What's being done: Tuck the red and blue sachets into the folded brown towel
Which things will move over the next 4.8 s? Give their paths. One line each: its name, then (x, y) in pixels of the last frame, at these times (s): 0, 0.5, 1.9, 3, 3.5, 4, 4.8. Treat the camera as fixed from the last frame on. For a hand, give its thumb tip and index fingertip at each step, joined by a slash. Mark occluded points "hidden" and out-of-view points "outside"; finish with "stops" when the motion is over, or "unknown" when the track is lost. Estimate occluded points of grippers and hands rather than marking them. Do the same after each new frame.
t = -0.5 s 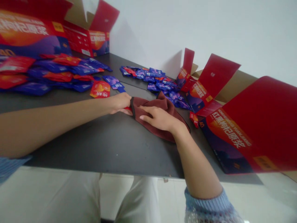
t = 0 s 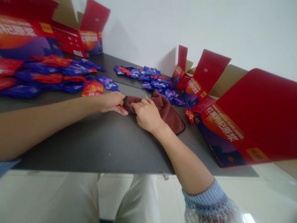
brown towel: (163, 110) (167, 115) (168, 117) (161, 119) (158, 118) (169, 114) (171, 114)
red sachet: (122, 105) (132, 97) (137, 103) (131, 91) (130, 88) (133, 98) (134, 109)
left hand: (130, 107)/(135, 106) (135, 92)/(136, 104) (136, 107)/(137, 106) (131, 98)/(129, 97) (131, 96)/(128, 96) (131, 96)/(132, 96) (132, 110)/(133, 109)
right hand: (139, 113)/(131, 108) (135, 101)/(142, 100) (143, 94)/(147, 102) (150, 91)/(140, 92) (140, 96)/(138, 91) (140, 97)/(142, 97) (139, 101)/(145, 106)

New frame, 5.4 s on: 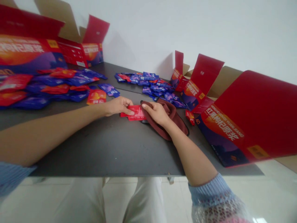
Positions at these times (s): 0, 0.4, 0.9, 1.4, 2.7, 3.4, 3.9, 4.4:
brown towel: (168, 116) (168, 118) (170, 118) (170, 116) (168, 123) (175, 126) stops
red sachet: (135, 112) (136, 110) (136, 111) (136, 110) (138, 115) (88, 91) (45, 71) (52, 75)
right hand: (142, 104)/(144, 109) (145, 102)/(143, 106) (142, 103)/(147, 104) (143, 102)/(149, 103) (144, 108)/(151, 107) (157, 108)/(160, 109) stops

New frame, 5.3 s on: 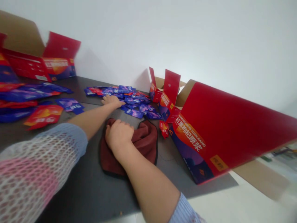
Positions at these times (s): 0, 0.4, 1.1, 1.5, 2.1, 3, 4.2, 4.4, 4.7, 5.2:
brown towel: (135, 144) (135, 140) (120, 144) (126, 142) (122, 146) (134, 139) (133, 141) (136, 138) (124, 145) (126, 145)
blue sachet: (116, 98) (105, 107) (106, 112) (102, 121) (102, 116) (103, 120) (108, 116) (108, 116) (104, 114) (110, 111)
left hand: (127, 103)/(115, 98) (111, 110)/(108, 109) (104, 120)/(107, 118) (101, 114)/(109, 115) (101, 106)/(111, 118) (98, 103)/(114, 116) (106, 105)/(116, 120) (105, 104)/(117, 120) (101, 100)/(110, 120) (105, 105)/(114, 120)
right hand: (108, 126)/(118, 124) (113, 118)/(118, 122) (109, 117)/(121, 114) (108, 118)/(109, 116) (96, 127)/(95, 123) (114, 119)/(116, 111) (120, 116)/(116, 113) (124, 114)/(121, 110) (102, 126)/(94, 124) (101, 126)/(95, 125)

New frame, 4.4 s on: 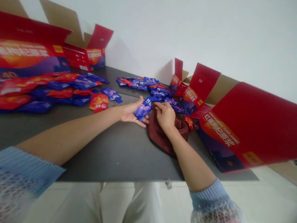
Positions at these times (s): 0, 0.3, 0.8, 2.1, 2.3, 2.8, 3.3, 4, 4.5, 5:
brown towel: (167, 130) (159, 135) (159, 135) (161, 136) (161, 134) (161, 134) (168, 139) (165, 137) (168, 139) (173, 134)
blue sachet: (144, 108) (142, 105) (145, 104) (138, 113) (137, 115) (139, 115) (144, 112) (141, 112) (143, 112) (147, 112)
left hand: (142, 96)/(151, 112) (140, 92)/(147, 111) (141, 97)/(148, 111) (143, 94)/(152, 115) (144, 97)/(152, 118) (139, 93)/(152, 115) (145, 100)/(154, 119) (145, 100)/(152, 115) (147, 110)/(152, 116) (143, 125)/(153, 118)
right hand: (157, 107)/(153, 103) (141, 116)/(134, 114) (140, 116)/(133, 115) (138, 119)/(133, 116) (139, 116)/(135, 116) (138, 115)/(136, 113) (142, 125)/(142, 125) (141, 119)/(141, 120) (145, 121)/(146, 119) (161, 108)/(162, 108)

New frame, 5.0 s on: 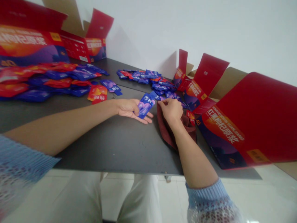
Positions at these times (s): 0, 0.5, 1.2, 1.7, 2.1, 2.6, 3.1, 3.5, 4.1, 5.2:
brown towel: (173, 129) (165, 119) (170, 123) (163, 126) (167, 126) (166, 125) (168, 127) (175, 125) (177, 126) (166, 127)
blue sachet: (146, 105) (150, 99) (147, 104) hidden hidden hidden hidden (150, 109) (152, 104) (146, 118)
left hand: (142, 117)/(152, 111) (146, 112)/(142, 96) (149, 113)/(139, 83) (144, 111)/(135, 86) (146, 114)/(140, 83) (148, 111)/(140, 81) (150, 118)/(150, 86) (152, 123)/(148, 96) (146, 109)/(149, 107) (143, 103)/(144, 101)
right hand: (162, 101)/(163, 102) (174, 87)/(173, 81) (157, 104)/(170, 96) (143, 108)/(143, 104) (152, 110)/(143, 107) (151, 109)/(141, 108) (150, 114)/(143, 117) (158, 110)/(156, 109) (161, 109)/(158, 107) unknown

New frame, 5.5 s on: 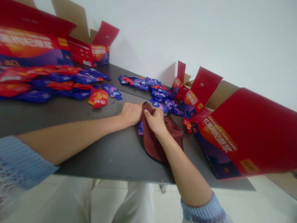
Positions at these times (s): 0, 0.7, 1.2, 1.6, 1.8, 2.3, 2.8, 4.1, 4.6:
blue sachet: (141, 127) (141, 128) (139, 118) (138, 126) (139, 127) (136, 110) (137, 123) (137, 126) (136, 109)
left hand: (142, 110)/(140, 109) (142, 109)/(140, 110) (137, 101)/(136, 104) (142, 107)/(141, 110) (143, 108)/(142, 110) (132, 94)/(134, 98) (141, 103)/(141, 107) (142, 106)/(142, 106) (133, 94)/(134, 98)
right hand: (144, 110)/(147, 109) (144, 109)/(143, 113) (140, 113)/(143, 118) (142, 113)/(146, 119) (144, 110)/(146, 115) (140, 111)/(141, 117) (142, 111)/(145, 118) (143, 109)/(143, 111) (141, 113)/(142, 116)

